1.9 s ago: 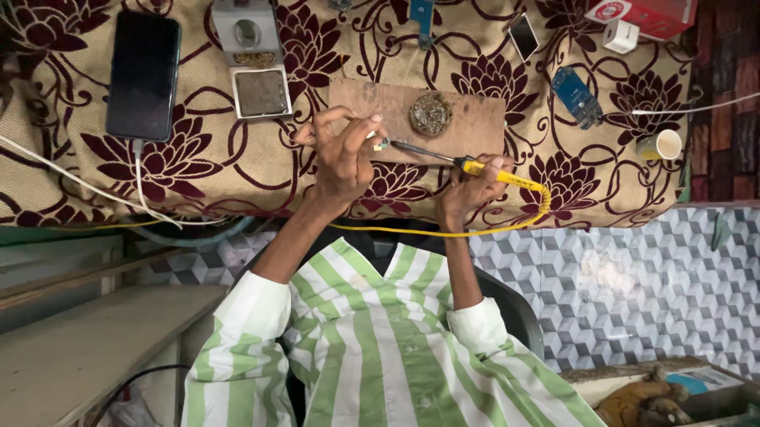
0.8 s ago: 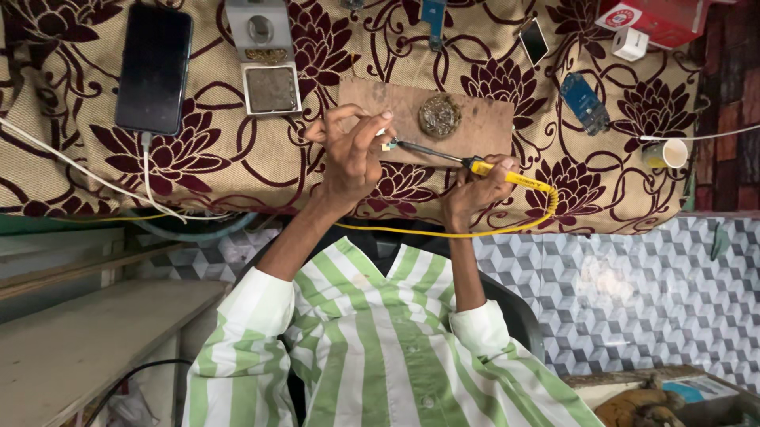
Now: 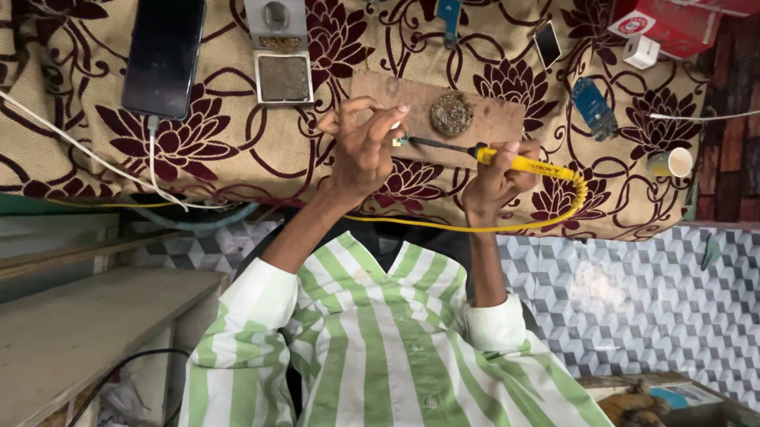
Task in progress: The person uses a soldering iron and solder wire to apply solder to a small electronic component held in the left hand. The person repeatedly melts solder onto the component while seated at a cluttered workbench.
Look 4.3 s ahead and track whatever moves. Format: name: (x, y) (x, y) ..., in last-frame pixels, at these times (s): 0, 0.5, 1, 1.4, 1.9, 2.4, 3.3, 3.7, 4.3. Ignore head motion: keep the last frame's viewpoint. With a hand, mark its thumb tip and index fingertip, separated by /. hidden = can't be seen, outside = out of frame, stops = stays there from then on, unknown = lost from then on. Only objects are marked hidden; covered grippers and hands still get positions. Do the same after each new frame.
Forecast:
yellow soldering iron: (483, 154) (463, 145) (472, 134) (466, 136) (468, 140) (471, 160) (506, 153) (515, 151) (494, 160)
left hand: (391, 120)/(400, 103) (393, 121)/(402, 106) (381, 125)/(402, 109) (385, 125)/(403, 111) (392, 124)/(406, 112) (394, 126)/(410, 118) (399, 120)/(403, 105) (394, 122)/(400, 110) (401, 123)/(401, 111)
right hand: (517, 144)/(501, 154) (479, 127)/(477, 143) (487, 118)/(487, 135) (473, 114)/(476, 131) (470, 128)/(472, 138) (475, 144)/(475, 158) (532, 155)/(519, 155) (539, 156)/(522, 157) (532, 155)/(513, 159)

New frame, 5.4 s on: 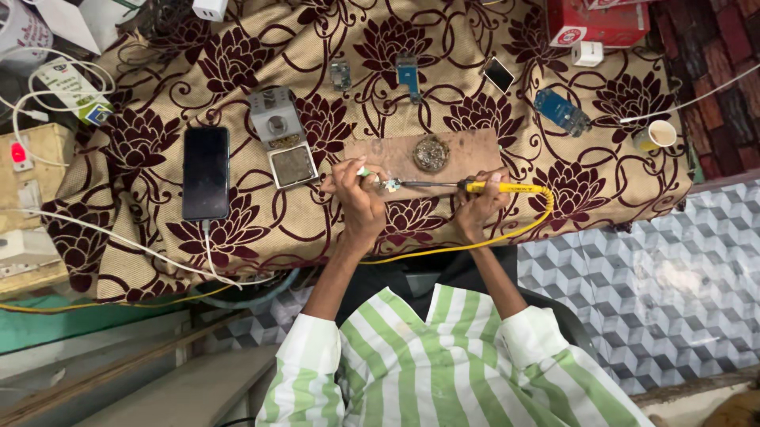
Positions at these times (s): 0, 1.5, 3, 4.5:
yellow soldering iron: (471, 186) (459, 196) (485, 168) (481, 189)
green and white solder wire tube: (365, 172) (364, 170) (382, 182) (354, 164)
left hand: (368, 173)/(367, 161) (369, 171)/(364, 157) (385, 180)/(383, 173) (358, 168)/(349, 147)
right hand: (500, 176)/(487, 182) (474, 189)/(468, 195) (509, 166)/(496, 168) (516, 186)/(499, 189)

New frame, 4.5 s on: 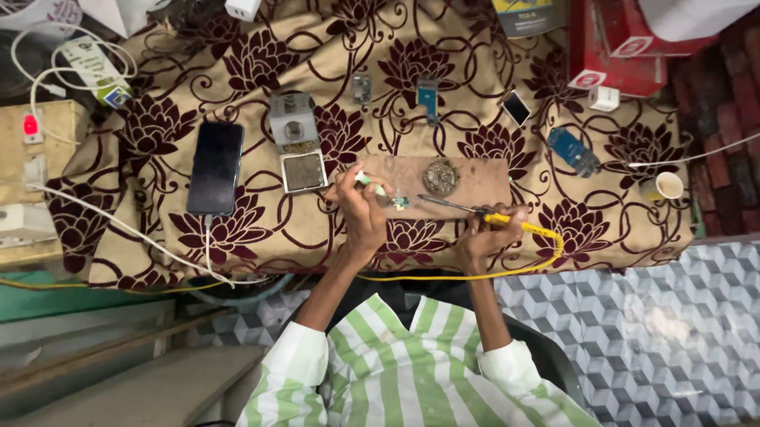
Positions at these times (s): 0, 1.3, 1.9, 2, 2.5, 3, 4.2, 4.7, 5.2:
yellow soldering iron: (489, 216) (479, 219) (498, 212) (505, 210) (498, 199) (498, 206) (484, 220) stops
green and white solder wire tube: (367, 181) (375, 193) (371, 194) (371, 193) (365, 192) (369, 202) (384, 199) stops
left hand: (371, 186)/(363, 163) (380, 193)/(377, 182) (377, 193)/(374, 180) (379, 195)/(372, 179) (368, 193)/(365, 180) (375, 203)/(372, 191) (387, 198)/(384, 188) (392, 201)/(381, 188) (395, 196)/(387, 188)
right hand: (524, 217)/(507, 218) (512, 215)/(495, 219) (531, 214)/(509, 214) (542, 208)/(518, 208) (531, 199)/(515, 203) (532, 202)/(511, 202) (527, 217)/(503, 216) (523, 217)/(502, 219) (518, 215)/(497, 219)

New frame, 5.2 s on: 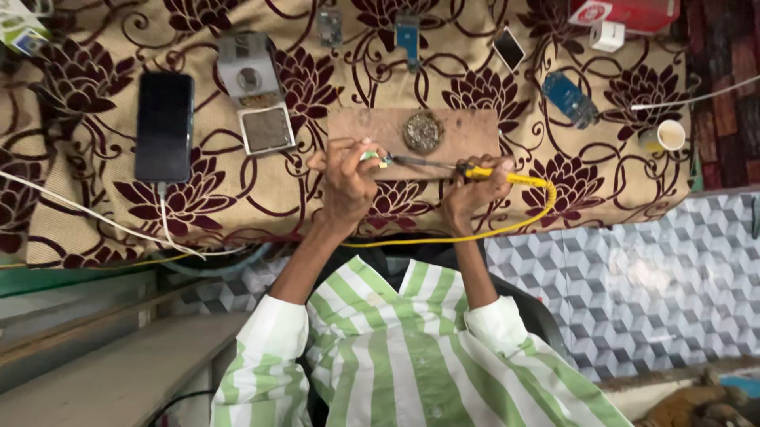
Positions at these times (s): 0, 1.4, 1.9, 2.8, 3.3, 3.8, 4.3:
yellow soldering iron: (471, 172) (449, 157) (460, 158) (491, 150) (481, 173) (481, 186) (496, 190)
round tin of soldering flux: (423, 132) (423, 132) (423, 132) (423, 132) (423, 132) (412, 141) (437, 114)
left hand: (379, 147)/(369, 138) (371, 148)/(362, 130) (365, 148)/(361, 129) stops
right hand: (512, 166)/(490, 171) (468, 142)/(459, 154) (480, 147)/(470, 158) (527, 150)/(506, 153) (523, 176)/(498, 171) (526, 191)/(500, 185) (537, 198)/(520, 192)

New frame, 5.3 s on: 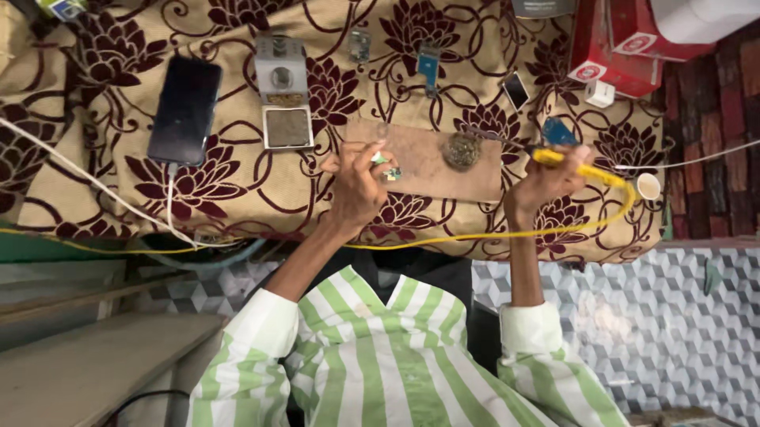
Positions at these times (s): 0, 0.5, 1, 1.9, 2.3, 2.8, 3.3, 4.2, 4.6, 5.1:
yellow soldering iron: (541, 155) (479, 196) (477, 198) (468, 196) (501, 212) (506, 217) (507, 226) (502, 231) stops
green and white solder wire tube: (379, 158) (371, 156) (380, 162) (381, 165) (380, 174) (361, 159) (372, 167) (376, 165) (383, 162) (378, 157)
small green circuit board: (392, 173) (400, 178) (399, 178) (394, 182) (396, 189) (399, 182) (401, 184) (408, 182) (410, 185) (410, 179)
left hand: (385, 167)/(382, 141) (372, 160)/(371, 142) (387, 162)/(383, 149) (395, 164)/(384, 146) (382, 173)/(381, 158) (362, 161)/(351, 141) (374, 168)/(368, 148) (378, 164)/(376, 148) (383, 165)/(387, 146) (376, 156)/(379, 141)
right hand: (582, 155)/(561, 156) (519, 192)/(498, 195) (514, 194)/(492, 199) (503, 186)/(488, 189) (545, 215)/(525, 215) (547, 220)/(531, 220) (545, 227)/(530, 228) (540, 235)/(522, 238) stops

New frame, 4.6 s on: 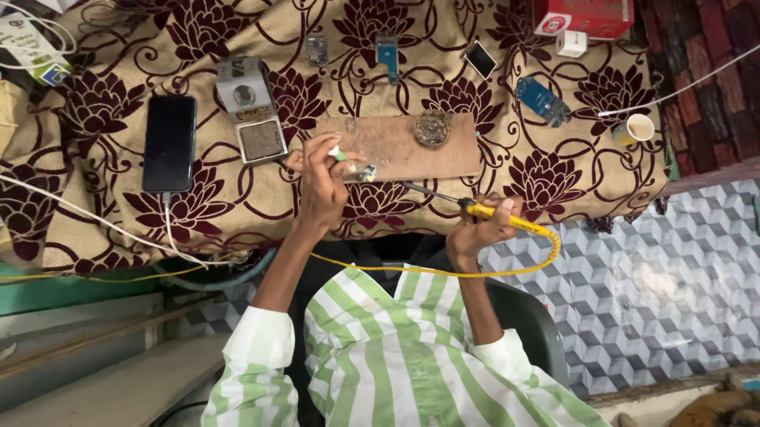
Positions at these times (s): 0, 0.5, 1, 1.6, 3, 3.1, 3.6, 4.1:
yellow soldering iron: (473, 208) (472, 207) (470, 206) (471, 207) (452, 171) (452, 173) (455, 171) (456, 165)
green and white solder wire tube: (338, 154) (333, 150) (346, 148) (328, 143) (345, 148) stops
left hand: (339, 157)/(338, 138) (333, 150)/(329, 134) (348, 152)/(347, 132) (330, 144)/(321, 121) (350, 147)/(342, 132) stops
right hand: (512, 203)/(497, 209) (512, 202)/(498, 208) (510, 203)/(496, 208) (508, 203)/(495, 209) (488, 160)/(474, 167) (487, 161)/(472, 170) (495, 160)/(477, 167) (490, 153)/(473, 163)

